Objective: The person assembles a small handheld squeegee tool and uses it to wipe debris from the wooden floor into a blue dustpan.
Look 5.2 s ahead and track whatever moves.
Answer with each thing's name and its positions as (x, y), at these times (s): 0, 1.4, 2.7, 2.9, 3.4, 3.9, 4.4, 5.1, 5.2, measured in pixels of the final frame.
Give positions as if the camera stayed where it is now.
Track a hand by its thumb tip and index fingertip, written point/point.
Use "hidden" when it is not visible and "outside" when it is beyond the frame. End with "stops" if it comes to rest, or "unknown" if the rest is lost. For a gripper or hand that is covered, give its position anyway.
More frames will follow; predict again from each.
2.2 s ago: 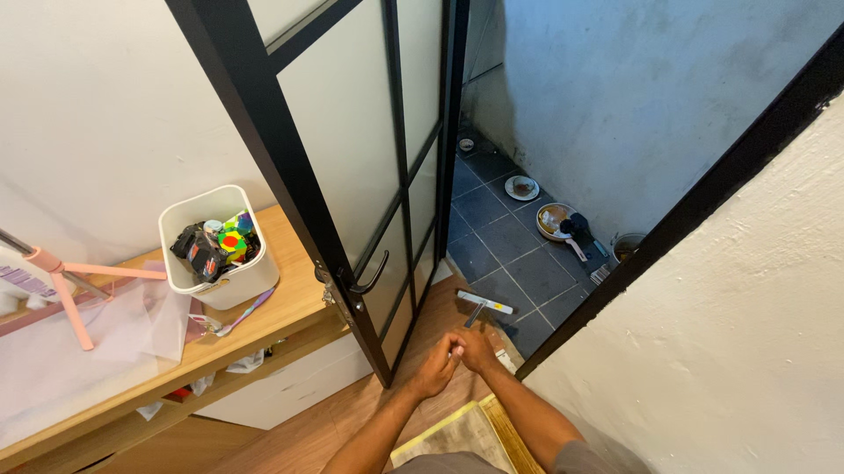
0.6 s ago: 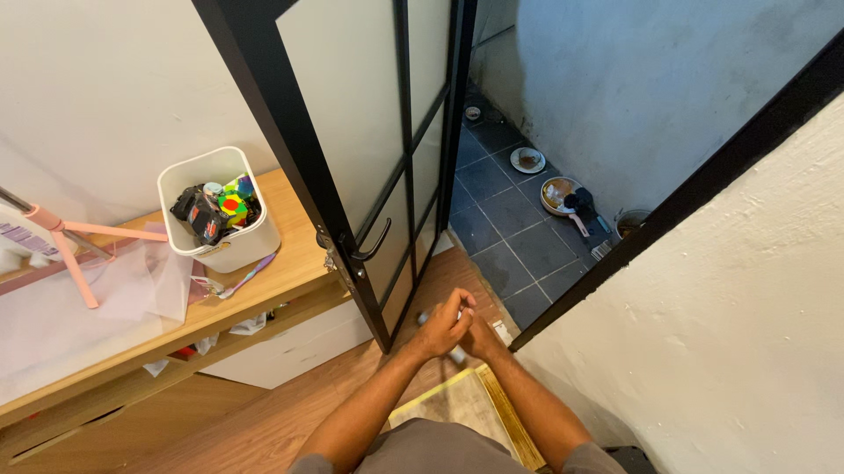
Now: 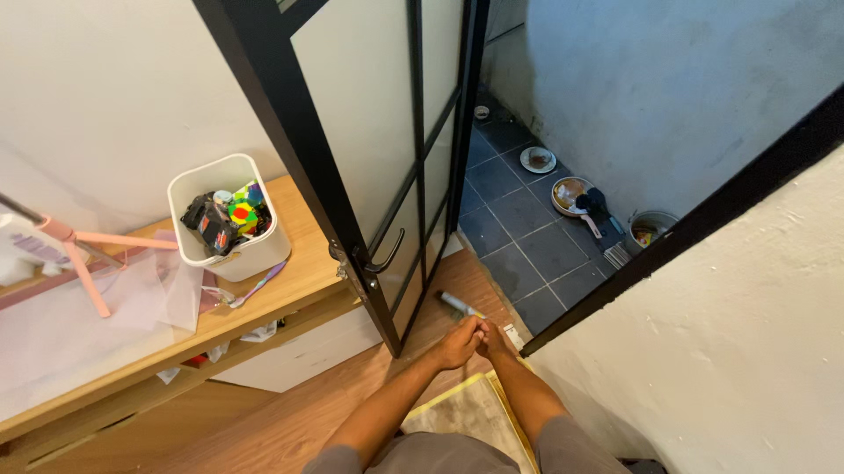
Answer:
light blue long-handled squeegee broom: (464, 311) (475, 250) (515, 237) (476, 247) (474, 295) (517, 345) (534, 365) (460, 407) (440, 443)
left hand: (481, 336)/(485, 334) (500, 263)/(501, 259) (490, 252)/(489, 248) (482, 237)/(484, 234) (485, 291)/(483, 285) (523, 313)/(518, 314) (538, 366)/(531, 367) (557, 458)/(530, 440) (529, 462)/(498, 446)
right hand: (459, 332)/(454, 325) (477, 256)/(476, 254) (496, 260)/(486, 251) (483, 263)/(476, 254) (461, 319)/(461, 307) (508, 353)/(518, 344) (500, 356)/(502, 347) (479, 411)/(483, 395) (461, 420)/(460, 407)

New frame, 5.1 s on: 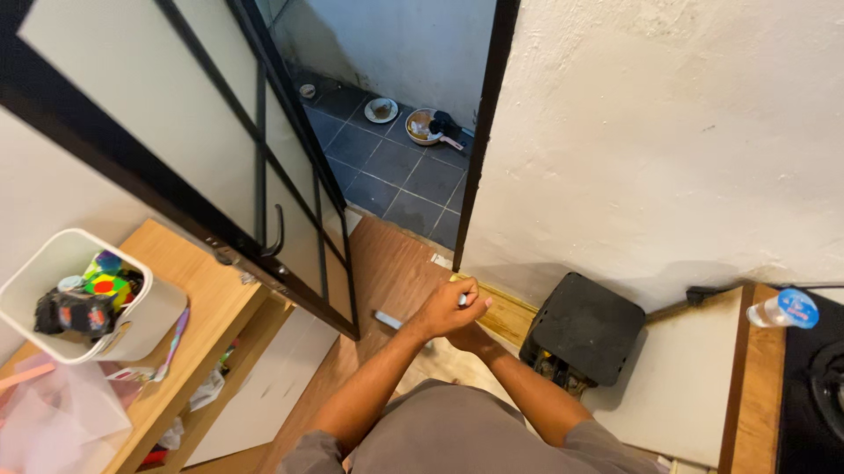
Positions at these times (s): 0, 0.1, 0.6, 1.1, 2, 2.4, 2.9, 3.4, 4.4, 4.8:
light blue long-handled squeegee broom: (411, 323) (412, 359) outside outside outside outside outside outside outside outside
left hand: (489, 301)/(465, 303) (471, 317)/(445, 322) (371, 435)/(347, 442) outside outside outside outside outside outside outside
right hand: (433, 322)/(429, 308) (425, 339)/(418, 329) (346, 441)/(340, 431) outside outside outside outside outside outside outside

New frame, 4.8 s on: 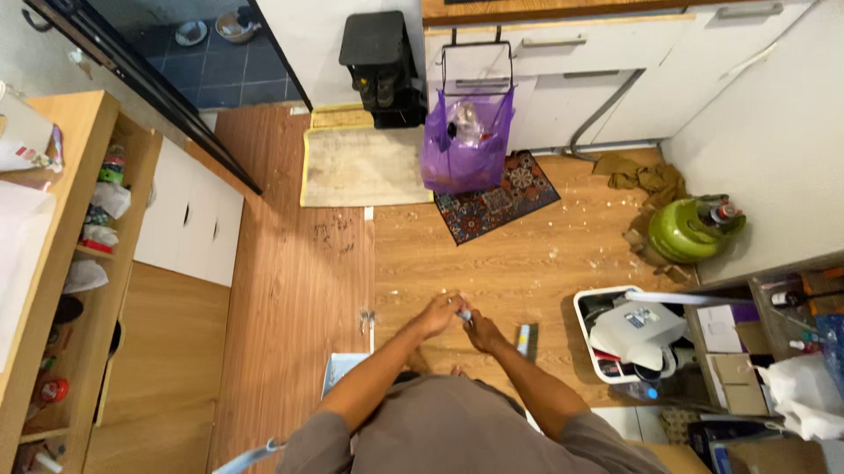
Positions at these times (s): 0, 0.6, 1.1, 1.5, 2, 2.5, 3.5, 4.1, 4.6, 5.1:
light blue long-handled squeegee broom: (493, 332) (400, 259) (481, 285) (475, 278) (405, 242) (524, 225) (502, 184) (618, 198) (514, 228) (421, 200)
left hand: (462, 293)/(464, 308) (454, 259)/(443, 267) (458, 254)/(465, 275) (458, 265)/(465, 276) (446, 221)/(441, 230) (503, 215)/(499, 214) (565, 161)/(568, 154) (576, 196)/(578, 196) (522, 183)/(527, 188) (466, 188)/(464, 200)
right hand: (458, 320)/(466, 307) (414, 280)/(414, 272) (460, 292)/(466, 274) (449, 274)/(444, 266) (411, 250)/(416, 239) (498, 230)/(500, 217) (517, 196)/(515, 171) (572, 209)/(565, 200) (499, 217)/(492, 205) (430, 233)/(426, 231)

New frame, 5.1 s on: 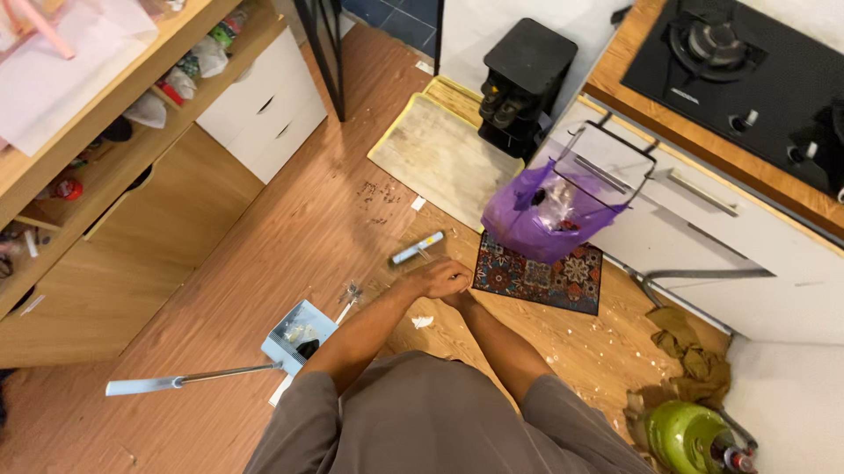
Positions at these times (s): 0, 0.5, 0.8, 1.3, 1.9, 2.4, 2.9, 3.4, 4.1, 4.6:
light blue long-handled squeegee broom: (425, 255) (369, 285) (346, 273) (295, 186) (254, 257) (286, 206) (294, 173) (303, 191) (290, 193) (278, 181)
left hand: (464, 280)/(457, 288) (380, 249)/(392, 254) (351, 238)/(354, 245) (310, 221)/(314, 223) (261, 194)/(272, 205) (283, 166)/(289, 181) (258, 125)/(271, 143) (294, 133)/(301, 149) (269, 122)/(277, 141) (278, 117)/(283, 137)
right hand: (419, 285)/(417, 280) (377, 278)/(374, 273) (356, 258)/(353, 258) (311, 217)/(304, 209) (280, 245)/(267, 235) (290, 204)/(286, 201) (290, 173)/(288, 169) (306, 179)/(298, 171) (293, 177)/(290, 176) (289, 168)/(282, 164)

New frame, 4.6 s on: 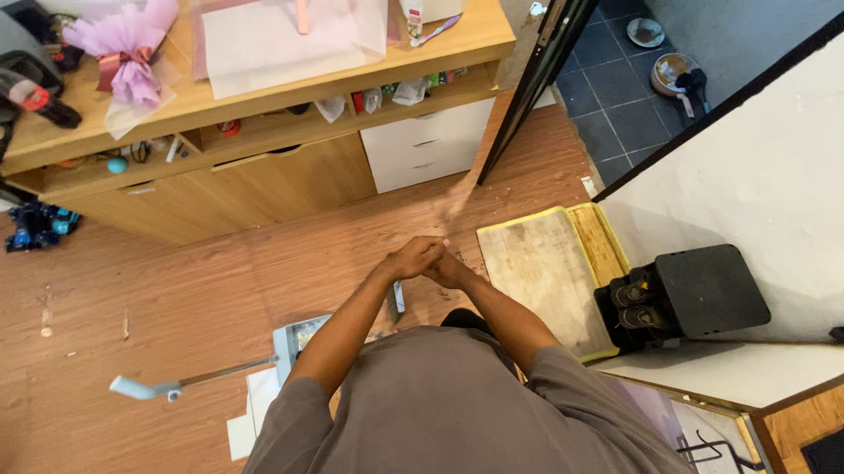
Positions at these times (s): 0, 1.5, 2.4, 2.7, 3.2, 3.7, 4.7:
light blue long-handled squeegee broom: (401, 287) (477, 183) (499, 168) (509, 159) (484, 142) (537, 146) (614, 79)
left hand: (446, 245)/(436, 261) (478, 185)/(483, 197) (558, 80)/(542, 103) (550, 84)/(540, 105) (571, 90)/(558, 108) (586, 74)/(573, 92) (635, 33)/(631, 47)
right hand: (417, 271)/(414, 260) (467, 211)/(467, 207) (506, 150)/(504, 152) (506, 148)/(505, 151) (512, 144)/(511, 148) (544, 136)/(537, 128) (596, 89)/(593, 83)

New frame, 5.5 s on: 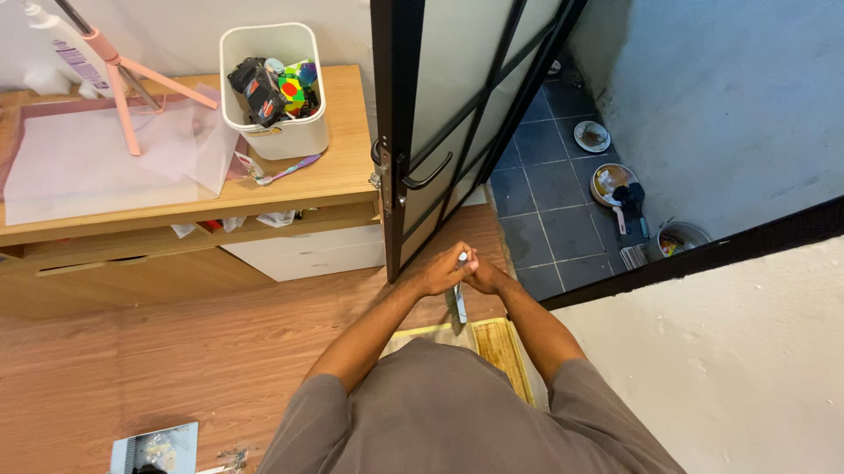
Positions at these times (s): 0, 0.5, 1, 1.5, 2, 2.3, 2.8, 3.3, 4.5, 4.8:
light blue long-handled squeegee broom: (459, 290) (496, 246) (428, 302) (453, 294) (468, 269) (401, 316) (239, 393) (257, 373) (177, 349) (247, 313)
left hand: (472, 259)/(469, 261) (471, 275)/(470, 269) (483, 248)/(479, 245) (466, 272)/(461, 276) (443, 287)/(435, 273) (407, 281)/(399, 275) (301, 335)/(303, 334) (281, 355)/(287, 354) (247, 334)/(246, 335) (264, 317)/(268, 319)
right hand: (457, 276)/(457, 260) (472, 261)/(475, 262) (443, 274)/(440, 265) (445, 284)/(444, 276) (445, 277)/(442, 265) (394, 293)/(395, 282) (295, 345)/(290, 334) (288, 346)/(295, 337) (227, 343)/(232, 325) (269, 315)/(275, 308)

